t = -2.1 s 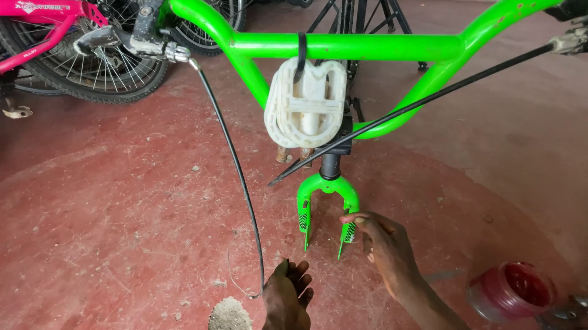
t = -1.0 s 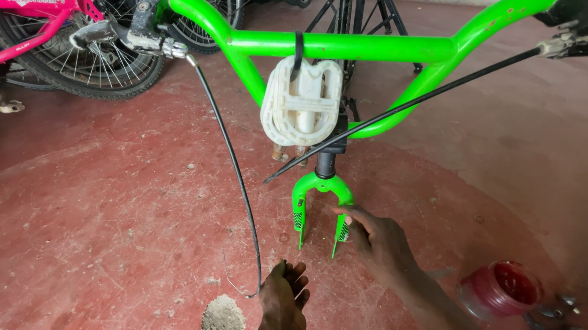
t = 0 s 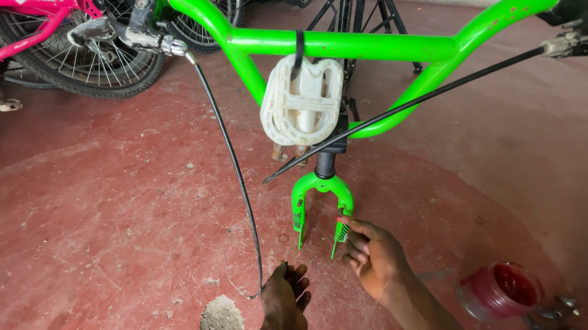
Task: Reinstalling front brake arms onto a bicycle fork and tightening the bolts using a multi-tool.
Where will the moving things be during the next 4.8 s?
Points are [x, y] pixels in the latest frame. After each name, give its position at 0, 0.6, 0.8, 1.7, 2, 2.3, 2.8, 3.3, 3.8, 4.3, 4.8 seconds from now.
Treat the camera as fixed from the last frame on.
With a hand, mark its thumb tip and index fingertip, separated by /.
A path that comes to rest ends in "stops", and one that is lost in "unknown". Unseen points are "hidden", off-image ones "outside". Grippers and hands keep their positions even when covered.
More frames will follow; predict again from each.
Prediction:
left hand: [279, 265]/[292, 268] [276, 264]/[288, 266] [275, 264]/[288, 267] [274, 267]/[289, 268] [273, 267]/[289, 268] [274, 269]/[289, 269] [271, 267]/[287, 267] [372, 268]/[382, 271] [477, 282]/[480, 288] [464, 275]/[469, 287] [464, 284]/[481, 288]
right hand: [355, 224]/[341, 218] [330, 229]/[317, 222] [313, 233]/[302, 204] [313, 228]/[309, 207] [312, 214]/[299, 201] [309, 211]/[311, 210] [309, 224]/[299, 217] [421, 270]/[406, 260] [503, 304]/[503, 280] [491, 301]/[498, 303] [493, 316]/[487, 284]

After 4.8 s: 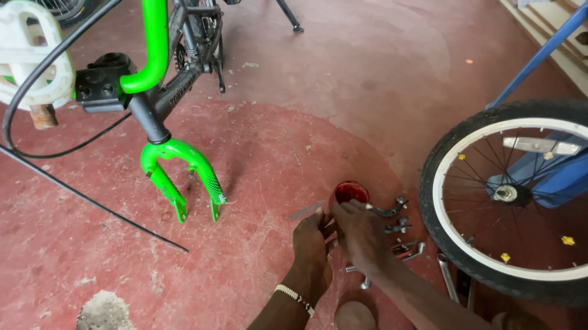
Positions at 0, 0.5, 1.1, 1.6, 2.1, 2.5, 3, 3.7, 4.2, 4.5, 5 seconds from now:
black brake arm with silver cable clamp: [395, 208] [395, 208] [395, 208] [380, 218] [390, 248] [301, 253] [178, 215] [124, 208] [131, 208] [150, 217] [261, 278]
black brake arm: [397, 227] [397, 227] [375, 215] [377, 229] [379, 249] [296, 253] [213, 203] [251, 263] [263, 244] [270, 230] [235, 218]
left hand: [318, 211]/[333, 211] [320, 210]/[334, 210] [353, 236]/[361, 236] [343, 237]/[354, 244] [340, 242]/[350, 250] [280, 226]/[296, 244] [190, 218]/[178, 213] [139, 214]/[153, 206] [140, 213]/[158, 212] [160, 221]/[172, 221] [256, 279]/[249, 279]
right hand: [336, 230]/[328, 206] [348, 225]/[341, 207] [377, 228]/[388, 215] [384, 228]/[393, 229] [380, 221]/[393, 241] [296, 200]/[294, 222] [217, 184]/[210, 204] [227, 226]/[249, 260] [245, 260]/[265, 258] [262, 251]/[266, 246] [223, 242]/[223, 235]

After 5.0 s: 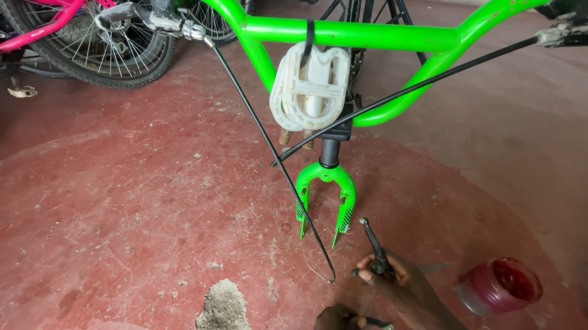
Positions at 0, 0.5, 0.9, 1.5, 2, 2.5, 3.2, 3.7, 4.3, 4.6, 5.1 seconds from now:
black brake arm with silver cable clamp: [371, 323] [333, 272] [290, 216] [276, 200] [285, 207] [293, 207] [282, 205] [304, 193] [303, 184] stops
black brake arm: [379, 255] [384, 234] [375, 209] [342, 200] [336, 201] [335, 198] [335, 186] stops
right hand: [367, 277]/[361, 268] [381, 255]/[383, 241] [369, 230]/[366, 215] [339, 223]/[344, 210] [338, 218]/[347, 206] [335, 217]/[352, 192] [336, 198]/[336, 184] [343, 205]/[340, 187] [344, 203]/[345, 187] [343, 204]/[343, 189] [337, 209]/[349, 193]

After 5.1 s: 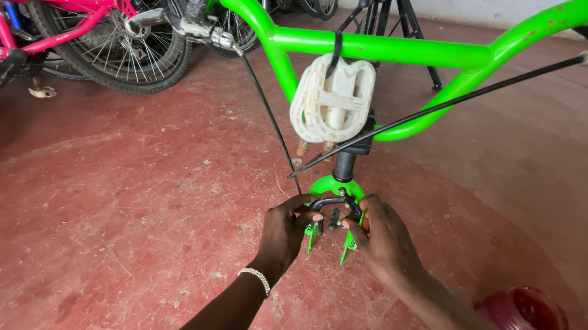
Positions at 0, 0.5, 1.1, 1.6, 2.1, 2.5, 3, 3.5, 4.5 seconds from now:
black brake arm: [353, 207] [352, 206] [346, 214] [348, 211] [343, 215] [346, 210] [351, 213] stops
left hand: [320, 218]/[316, 202] [318, 215]/[315, 200] [319, 219]/[315, 202] [321, 217]/[312, 210] [318, 210]/[319, 213] [317, 212]/[313, 205] [330, 248]/[341, 249] [350, 241]/[358, 237] [336, 230]/[346, 236]
right hand: [349, 227]/[362, 211] [346, 218]/[361, 214] [343, 226]/[360, 206] [348, 224]/[361, 206] [361, 211]/[358, 198] [366, 220]/[369, 204] [377, 253]/[369, 250] [363, 247]/[361, 249] [352, 234]/[345, 234]

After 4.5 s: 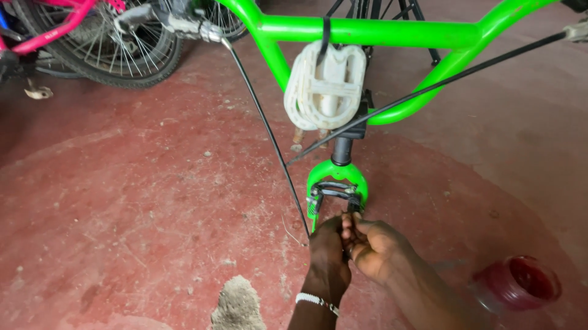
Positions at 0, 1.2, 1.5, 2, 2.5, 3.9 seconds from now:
left hand: [339, 214]/[348, 219] [342, 210]/[350, 214] [349, 202]/[352, 212] [348, 206]/[356, 212] [351, 208]/[355, 211] [361, 208]/[357, 217]
right hand: [355, 217]/[348, 217] [360, 215]/[351, 221] [355, 211]/[353, 219] [358, 216]/[347, 225] [359, 218]/[348, 229] [389, 192]/[373, 203]

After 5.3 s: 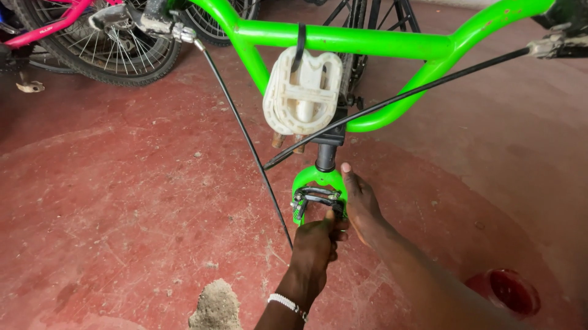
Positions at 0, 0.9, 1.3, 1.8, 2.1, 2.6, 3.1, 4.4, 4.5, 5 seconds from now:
left hand: [329, 213]/[345, 226] [322, 208]/[340, 215] [331, 221]/[343, 217] [328, 212]/[342, 217] [330, 209]/[348, 223] [322, 199]/[340, 218] [328, 216]/[344, 223] [343, 206]/[338, 217] [343, 203]/[346, 218] [344, 209]/[349, 221]
right hand: [349, 167]/[334, 185] [336, 165]/[324, 188] [350, 172]/[340, 186] [338, 178]/[338, 189] [337, 174]/[334, 193] [345, 176]/[336, 196] [345, 172]/[344, 182] [349, 169]/[349, 178] stops

